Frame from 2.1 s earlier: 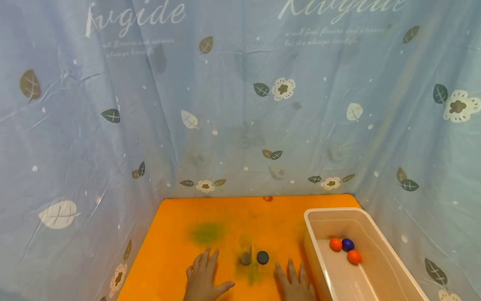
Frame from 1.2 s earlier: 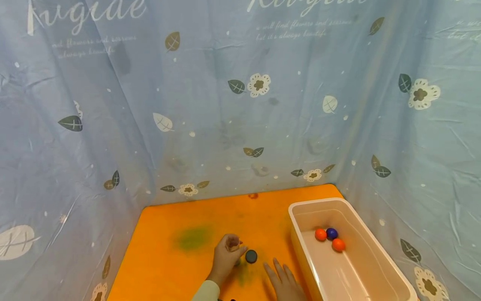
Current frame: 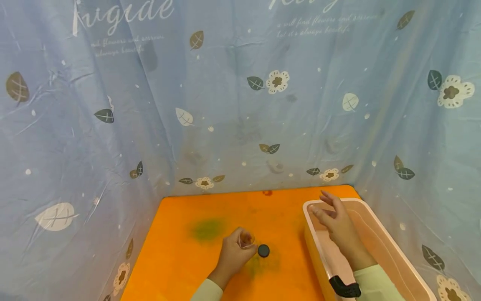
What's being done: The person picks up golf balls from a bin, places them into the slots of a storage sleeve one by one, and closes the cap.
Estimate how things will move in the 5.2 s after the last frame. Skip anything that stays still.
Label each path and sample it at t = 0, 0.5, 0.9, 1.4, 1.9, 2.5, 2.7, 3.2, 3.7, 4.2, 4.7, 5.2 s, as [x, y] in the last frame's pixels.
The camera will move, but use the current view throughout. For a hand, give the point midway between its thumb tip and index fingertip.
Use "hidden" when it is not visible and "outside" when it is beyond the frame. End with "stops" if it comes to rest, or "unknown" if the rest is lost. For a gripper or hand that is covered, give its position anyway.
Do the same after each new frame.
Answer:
clear plastic storage sleeve: [246, 242] [250, 245] [253, 248] [252, 248] [252, 247] [248, 250] [249, 251] [251, 253] [253, 255] [256, 258] stops
orange golf ball: [335, 234] [335, 234] [335, 234] [333, 231] [331, 228] [330, 226] [332, 224] [327, 205] [301, 206] [280, 233] [263, 252] [255, 256]
left hand: [257, 244] [262, 247] [266, 251] [265, 251] [264, 251] [261, 253] [262, 254] [264, 257] [264, 261] stops
right hand: [320, 201] [340, 204] [336, 214] [332, 225] [335, 229] [332, 228] [331, 224] [326, 203] [303, 206] [279, 234] [265, 253] [262, 254]

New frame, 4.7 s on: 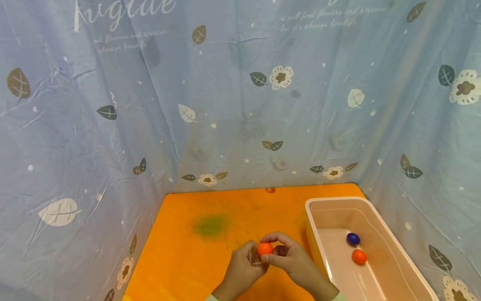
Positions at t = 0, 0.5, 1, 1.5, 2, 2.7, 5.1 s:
orange golf ball: [265, 250] [256, 254] [255, 255] [254, 255] [254, 257] [252, 258] [246, 258]
right hand: [266, 251] [263, 252] [265, 252] [276, 239] [319, 214] [357, 212] [338, 243]

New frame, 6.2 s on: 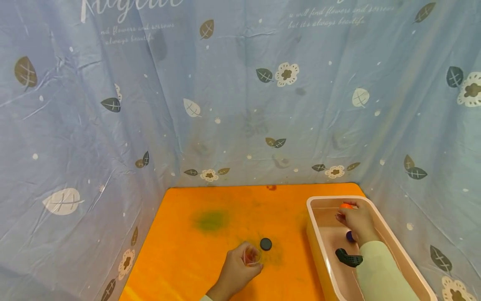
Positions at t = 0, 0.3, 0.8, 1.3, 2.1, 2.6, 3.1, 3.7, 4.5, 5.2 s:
orange golf ball: [346, 207] [341, 197] [327, 193] [301, 207] [260, 245] [257, 251] [250, 261] stops
right hand: [344, 206] [339, 195] [326, 191] [301, 206] [259, 246] [256, 253] [258, 252] [264, 247] [313, 216] [353, 215]

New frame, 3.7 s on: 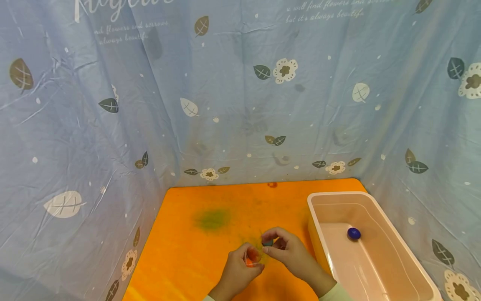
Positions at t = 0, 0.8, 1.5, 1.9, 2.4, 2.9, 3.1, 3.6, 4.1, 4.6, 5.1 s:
blue golf ball: [353, 233] [353, 233] [353, 233] [353, 233] hidden hidden hidden [336, 223] [335, 221] [341, 216] [341, 205]
right hand: [265, 246] [314, 213] [354, 211] [356, 209] [349, 216] unknown

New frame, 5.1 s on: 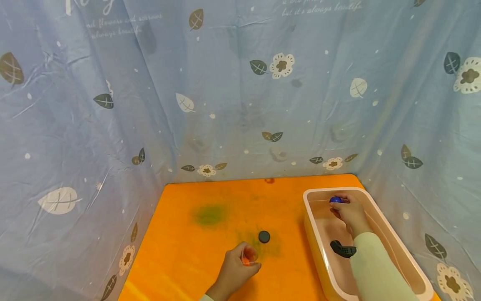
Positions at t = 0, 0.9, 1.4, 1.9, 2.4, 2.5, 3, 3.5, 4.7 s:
blue golf ball: [337, 201] [313, 198] [287, 214] [265, 233] [254, 246] [253, 248] [247, 253] [246, 255] [244, 256]
right hand: [336, 200] [313, 197] [287, 214] [265, 234] [253, 248] [253, 249] [253, 249] [267, 247] [266, 235]

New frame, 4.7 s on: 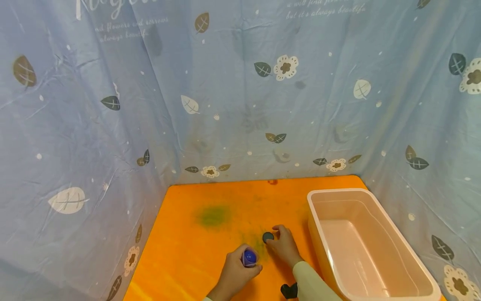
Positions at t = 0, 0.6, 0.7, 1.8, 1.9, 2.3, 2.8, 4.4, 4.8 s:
clear plastic storage sleeve: [250, 258] [250, 259] [250, 259] [252, 259] [253, 259] [253, 258] [252, 259] [257, 264] [251, 251]
round black cap: [268, 237] [267, 236] [267, 236] [275, 227] [274, 227] [266, 232] [258, 248] [263, 261] [254, 245]
left hand: [262, 263] [262, 264] [262, 264] [265, 264] [265, 264] [264, 264] [263, 264] [270, 265] [264, 253]
right hand: [271, 236] [265, 237] [266, 237] [272, 227] [271, 227] [265, 233] [258, 247] [256, 263] [277, 252]

